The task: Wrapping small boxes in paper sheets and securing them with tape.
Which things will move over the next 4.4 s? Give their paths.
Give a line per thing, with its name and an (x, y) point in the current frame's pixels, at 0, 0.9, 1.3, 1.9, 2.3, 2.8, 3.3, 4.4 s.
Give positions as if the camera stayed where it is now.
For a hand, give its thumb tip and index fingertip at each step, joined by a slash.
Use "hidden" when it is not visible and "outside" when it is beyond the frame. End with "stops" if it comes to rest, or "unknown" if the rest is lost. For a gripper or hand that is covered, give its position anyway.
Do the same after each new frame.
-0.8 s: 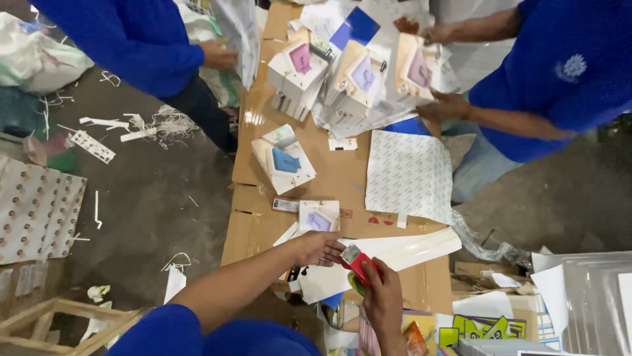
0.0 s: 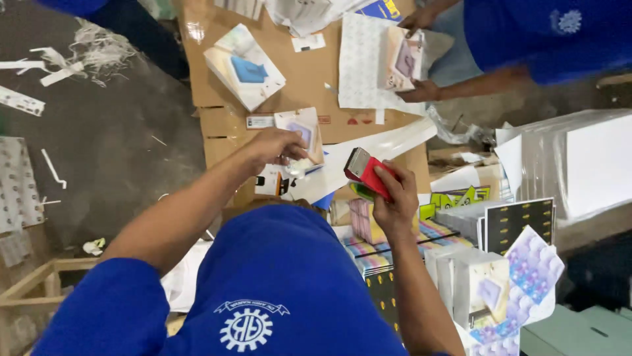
red tape dispenser: (369, 175) (364, 179) (360, 179) (366, 181) (363, 188) (358, 185) hidden (373, 171)
strip of clear tape: hidden hidden hidden (331, 164) (322, 164) (326, 165) hidden (315, 170)
left hand: (302, 141)/(306, 150) (334, 163)/(338, 166) (330, 163)/(332, 168) (331, 149)/(327, 152) (323, 142)/(319, 143) (331, 143)/(327, 144) (387, 184)/(387, 180) (309, 164)/(310, 165)
right hand: (383, 196)/(379, 172) (380, 194)/(374, 174) (377, 196)/(367, 177) (359, 202)/(370, 180) (356, 210)/(368, 184) (354, 205)/(364, 183) (344, 221)/(349, 210) (325, 177)/(320, 174)

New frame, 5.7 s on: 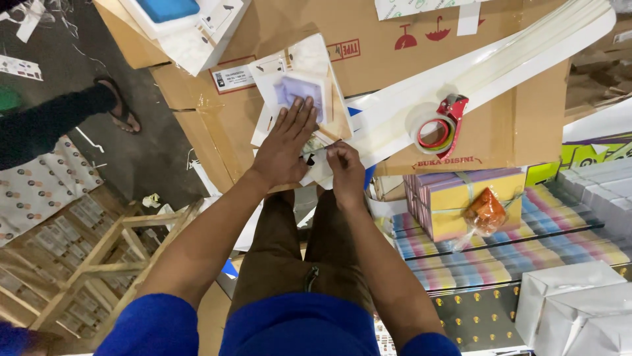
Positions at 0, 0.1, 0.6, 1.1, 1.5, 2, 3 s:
small pack with lavender bed picture: (301, 96) (301, 96) (301, 96) (301, 96) (301, 96) (287, 98) outside
left hand: (308, 161)/(315, 108) (310, 158)/(314, 107) (319, 138)/(313, 107) (318, 144)/(313, 112) (305, 143)/(264, 109) (275, 121)/(255, 111) outside/(504, 321)
right hand: (330, 152)/(331, 151) (330, 152)/(330, 151) (329, 148)/(331, 148) (346, 151)/(344, 147) (340, 129)/(364, 110) (311, 131)/(315, 117) outside

